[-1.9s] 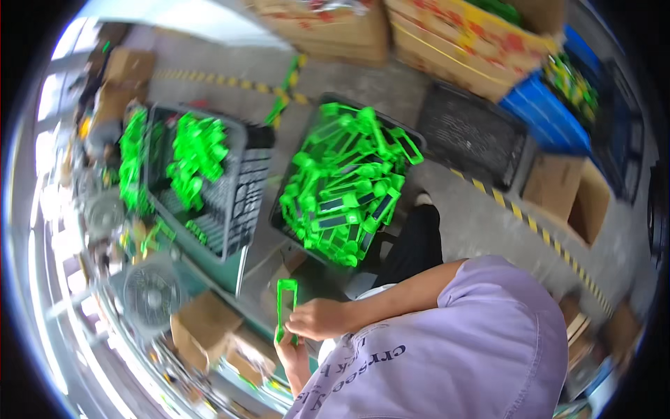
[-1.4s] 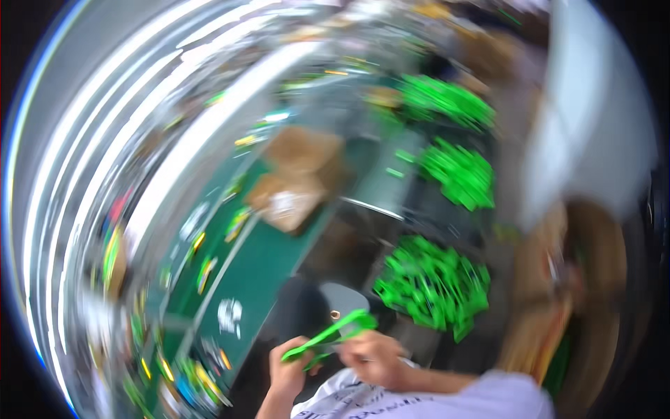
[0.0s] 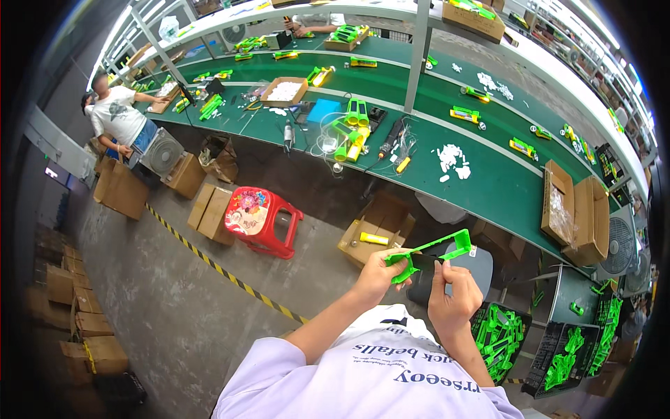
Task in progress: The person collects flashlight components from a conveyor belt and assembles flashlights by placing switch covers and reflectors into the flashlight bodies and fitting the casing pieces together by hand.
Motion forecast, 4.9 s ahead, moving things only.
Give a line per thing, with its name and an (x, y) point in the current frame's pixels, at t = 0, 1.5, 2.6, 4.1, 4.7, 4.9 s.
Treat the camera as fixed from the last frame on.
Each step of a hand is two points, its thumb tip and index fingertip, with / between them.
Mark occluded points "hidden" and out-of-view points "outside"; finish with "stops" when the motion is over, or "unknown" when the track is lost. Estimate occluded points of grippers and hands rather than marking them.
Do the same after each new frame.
green plastic casing frame: (429, 255) (424, 289) hidden hidden hidden hidden
left hand: (408, 258)/(417, 254) (420, 294)/(421, 286) (397, 306)/(398, 295) (365, 307)/(361, 302) (370, 311)/(366, 307) (369, 310)/(365, 306)
right hand: (440, 267)/(444, 275) (442, 293)/(442, 289) (421, 358)/(417, 357) (481, 329)/(482, 323) (486, 314)/(487, 317) (486, 318)/(488, 322)

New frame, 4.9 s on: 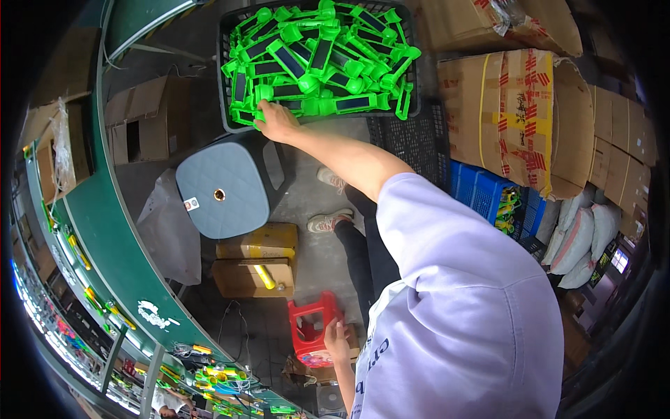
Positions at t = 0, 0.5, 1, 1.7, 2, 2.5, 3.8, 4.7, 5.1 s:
lit open green and yellow flashlight: hidden hidden (206, 394) (206, 394) (206, 394) (206, 394) (205, 411) (285, 396) (138, 353)
green and yellow flashlight: hidden hidden (170, 380) (170, 380) (170, 380) (170, 380) (186, 394) (267, 348) (112, 253)
left hand: (339, 323)/(337, 318) (344, 309)/(342, 305) (339, 316)/(349, 310) (335, 367)/(339, 365) (362, 347)/(366, 343) (235, 409)/(239, 409) (207, 406)/(202, 404) (290, 390)/(285, 388) (144, 341)/(134, 334)
right hand: (259, 119)/(263, 107) (411, 189)/(411, 187) (252, 190)/(257, 190) unknown

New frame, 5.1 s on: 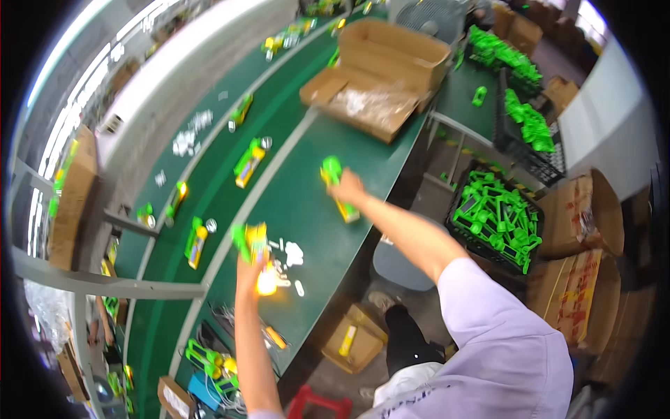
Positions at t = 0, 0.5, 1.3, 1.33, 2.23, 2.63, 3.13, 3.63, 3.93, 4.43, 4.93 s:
lit open green and yellow flashlight: (258, 255) (285, 194) (287, 187) stops
green and yellow flashlight: (340, 189) (341, 168) (355, 162) stops
green and yellow flashlight: (196, 242) (196, 242) (194, 247) (195, 246) (238, 266) stops
green and yellow flashlight: (178, 197) (178, 197) (178, 197) (178, 197) (178, 197) (166, 216) (265, 160) (329, 184) stops
green and yellow flashlight: (249, 162) (249, 162) (249, 162) (249, 162) (249, 162) (249, 162) (249, 162) (249, 162) (241, 177) (304, 139) (317, 143)
green and yellow flashlight: (242, 110) (242, 110) (242, 110) (242, 110) (242, 110) (242, 110) (242, 110) (242, 110) (242, 110) (242, 110) (218, 118)
left hand: (270, 260)/(262, 245) (299, 202)/(270, 200) (200, 265)/(183, 241) (200, 264)/(184, 240) (225, 252)/(207, 229) (174, 217)/(166, 209) (263, 169)/(271, 154) (274, 179)/(276, 153) (249, 191)/(239, 163) (305, 149)/(305, 125) (241, 130)/(226, 128)
right hand: (328, 191)/(344, 179) (337, 171)/(352, 158) (259, 223)/(261, 220) (253, 224)/(256, 221) (252, 220)/(256, 217) (244, 222)/(246, 220) (245, 220)/(247, 218) (245, 219)/(246, 217) (242, 223)/(245, 222) (243, 224)/(244, 223) (246, 227)/(248, 225)

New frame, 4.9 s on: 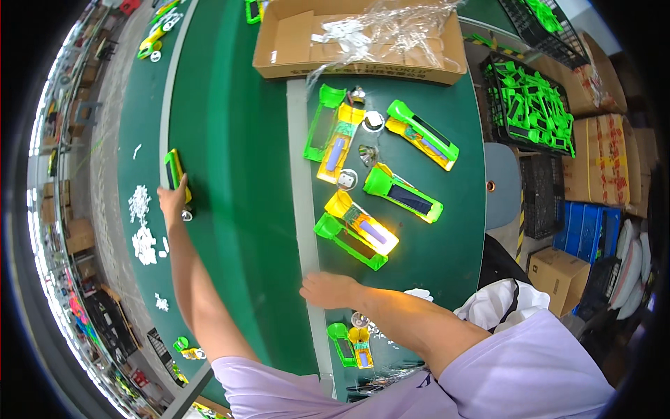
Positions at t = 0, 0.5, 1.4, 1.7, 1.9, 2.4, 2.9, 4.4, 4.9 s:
green and yellow flashlight: (177, 176) (249, 206) (383, 272) (382, 266) (382, 266) (382, 266) (382, 266) hidden hidden
left hand: (217, 161)/(195, 173) (261, 221)/(261, 227) (406, 279)/(389, 294) (513, 312)/(496, 314) (523, 355)/(524, 354) (516, 355)/(513, 352) (514, 389)/(515, 382) (491, 400)/(494, 396) outside
right hand: (333, 283)/(333, 281) (333, 279)/(333, 276) (514, 247)/(521, 246) (493, 262)/(495, 259) (495, 300)/(492, 295) (502, 329)/(501, 322) outside outside outside

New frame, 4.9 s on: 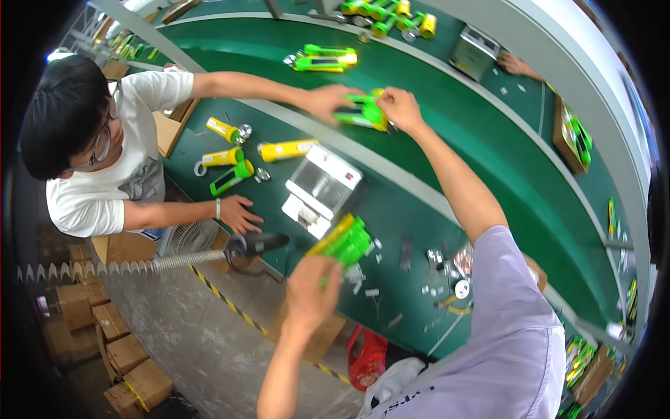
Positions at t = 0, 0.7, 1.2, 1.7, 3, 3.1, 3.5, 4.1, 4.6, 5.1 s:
pair of green and yellow flashlights: (325, 59) (313, 62) (370, 59) (475, 146) (444, 215) (437, 240) (411, 363) outside outside outside
pair of green and yellow flashlights: (364, 110) (369, 129) (369, 129) (381, 131) (441, 156) (443, 191) (406, 351) outside outside outside
left hand: (338, 274)/(336, 271) (377, 280)/(374, 279) (393, 241)/(390, 236) (362, 145)/(386, 105) (420, 178)/(440, 135) (419, 212)/(444, 165) (398, 378)/(396, 342) outside outside outside
right hand: (373, 103)/(381, 105) (321, 75)/(319, 47) (367, 71)/(376, 46) (464, 154)/(475, 133) (454, 208)/(433, 205) (451, 226)/(427, 220) (407, 338)/(391, 337) outside outside outside

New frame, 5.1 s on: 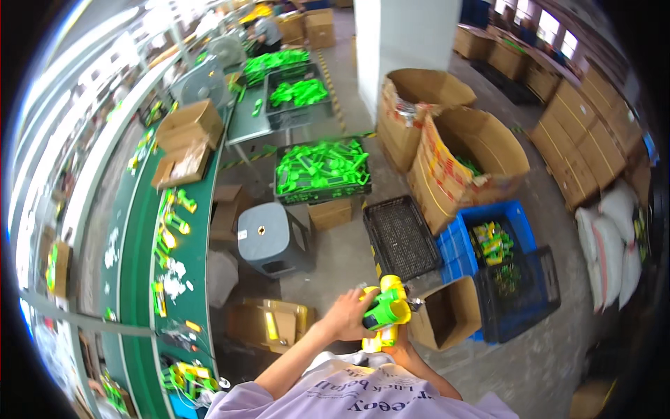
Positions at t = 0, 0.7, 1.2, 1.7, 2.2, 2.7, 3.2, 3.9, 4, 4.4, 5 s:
pair of green and yellow flashlights: (381, 335) (267, 209) (223, 190) (198, 207) (193, 214) (201, 215) (194, 203) stops
pair of green and yellow flashlights: (384, 307) (250, 189) (200, 181) (179, 222) (191, 246) (192, 247) (188, 242) (187, 236) stops
left hand: (373, 332)/(377, 289) (253, 208)/(236, 185) (207, 191)/(188, 182) (185, 220)/(173, 221) (200, 247)/(180, 250) (200, 250)/(179, 252) (198, 238)/(177, 248) (200, 209)/(191, 218) (197, 212)/(189, 220) (195, 215)/(189, 223) (198, 211)/(186, 212)
right hand: (397, 300)/(376, 297) (257, 182)/(246, 191) (209, 174)/(201, 191) (190, 205)/(199, 213) (199, 222)/(196, 201) (208, 216)/(197, 204) (204, 207)/(188, 196) (198, 203)/(194, 199) (196, 204)/(194, 201) (193, 204)/(195, 207) (191, 197)/(192, 204)

